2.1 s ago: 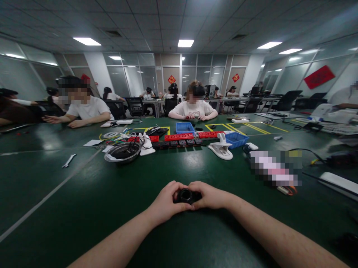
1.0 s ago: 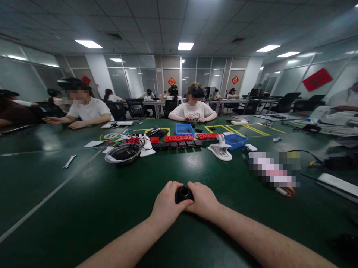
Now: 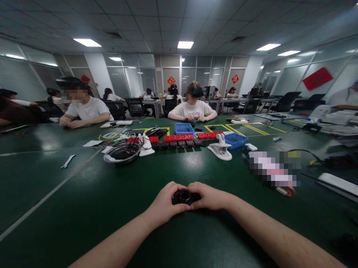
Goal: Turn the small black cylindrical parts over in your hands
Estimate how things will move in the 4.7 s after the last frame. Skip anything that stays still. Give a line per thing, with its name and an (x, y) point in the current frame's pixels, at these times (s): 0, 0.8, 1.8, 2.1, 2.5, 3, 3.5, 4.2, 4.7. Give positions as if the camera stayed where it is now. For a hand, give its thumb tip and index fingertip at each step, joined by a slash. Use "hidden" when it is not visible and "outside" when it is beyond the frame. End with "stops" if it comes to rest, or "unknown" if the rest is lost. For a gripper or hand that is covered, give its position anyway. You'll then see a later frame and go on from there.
right hand: (190, 210)/(187, 201) (190, 215)/(184, 199) (183, 211)/(188, 196) (181, 209)/(186, 193) (191, 211)/(185, 199) (192, 209)/(186, 201) (187, 211)/(189, 197) (191, 210)/(185, 198) (189, 207)/(186, 198)

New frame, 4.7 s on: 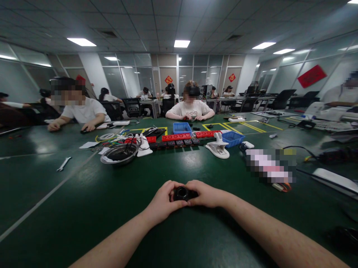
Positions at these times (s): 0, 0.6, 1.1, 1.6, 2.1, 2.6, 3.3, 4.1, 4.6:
right hand: (187, 206)/(184, 197) (186, 208)/(188, 194) (181, 211)/(184, 194) (188, 207)/(184, 198) (186, 208)/(186, 198) (179, 205)/(185, 192) (188, 208)/(185, 200) (185, 208)/(188, 196) (184, 213)/(183, 197)

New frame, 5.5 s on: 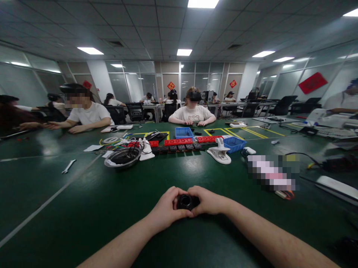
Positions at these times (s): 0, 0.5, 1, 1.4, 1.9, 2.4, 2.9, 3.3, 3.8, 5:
small black webcam-like part with round lens: (186, 202) (182, 197) (186, 202) (186, 201) (186, 200) (184, 199) (185, 199) (185, 199) (182, 195) (184, 199)
left hand: (192, 214)/(188, 198) (188, 204)/(183, 193) (191, 215)/(187, 198) (190, 214)/(187, 198) (190, 212)/(186, 197) (188, 207)/(185, 195) (190, 209)/(188, 194) (191, 210)/(187, 195) (187, 202)/(182, 192) (187, 208)/(188, 194)
right hand: (190, 218)/(188, 205) (182, 209)/(185, 195) (191, 219)/(184, 205) (190, 217)/(184, 205) (186, 217)/(187, 203) (183, 216)/(181, 197) (189, 212)/(185, 202) (189, 213)/(187, 202) (182, 207)/(183, 195) (190, 213)/(185, 203)

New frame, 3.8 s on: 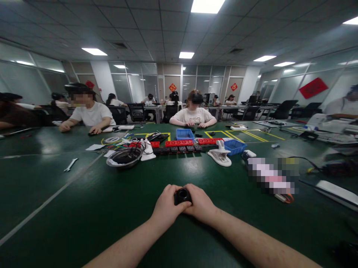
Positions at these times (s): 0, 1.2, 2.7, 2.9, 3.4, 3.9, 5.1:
small black webcam-like part with round lens: (183, 196) (185, 200) (187, 203) (187, 203) (187, 201) (187, 202) (186, 199)
left hand: (188, 202)/(184, 193) (189, 209)/(190, 195) (190, 213)/(188, 199) (191, 214)/(188, 199) (192, 210)/(187, 197) (191, 212)/(187, 198) (191, 208)/(184, 196)
right hand: (183, 207)/(184, 195) (191, 214)/(186, 203) (192, 217)/(187, 207) (193, 217)/(188, 207) (186, 218)/(190, 201) (190, 220)/(187, 205) (185, 216)/(190, 202)

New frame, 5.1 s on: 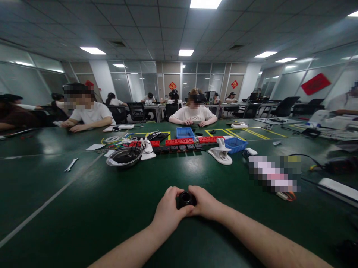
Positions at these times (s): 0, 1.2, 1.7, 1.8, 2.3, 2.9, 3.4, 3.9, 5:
right hand: (185, 215)/(190, 201) (191, 216)/(188, 205) (184, 208)/(189, 199) (183, 210)/(187, 197) (191, 218)/(187, 206) (186, 217)/(190, 202) (186, 216)/(184, 198) (191, 216)/(187, 204) (183, 205)/(188, 196)

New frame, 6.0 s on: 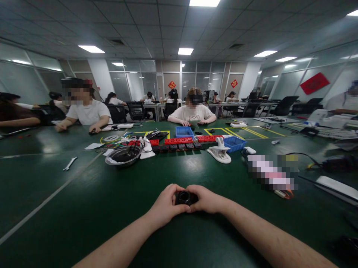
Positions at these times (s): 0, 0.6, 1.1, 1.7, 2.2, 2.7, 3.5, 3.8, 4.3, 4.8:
left hand: (190, 209)/(186, 195) (188, 202)/(182, 192) (189, 208)/(186, 194) (190, 209)/(185, 195) (187, 204)/(184, 192) (188, 207)/(186, 193) (191, 208)/(186, 195) (190, 203)/(183, 193) (187, 207)/(185, 194) (188, 208)/(185, 194)
right hand: (188, 213)/(186, 200) (182, 205)/(186, 195) (189, 212)/(186, 202) (186, 216)/(189, 200) (183, 212)/(183, 194) (189, 211)/(185, 201) (188, 213)/(188, 199) (184, 207)/(188, 197) (187, 215)/(184, 200) (188, 214)/(184, 201)

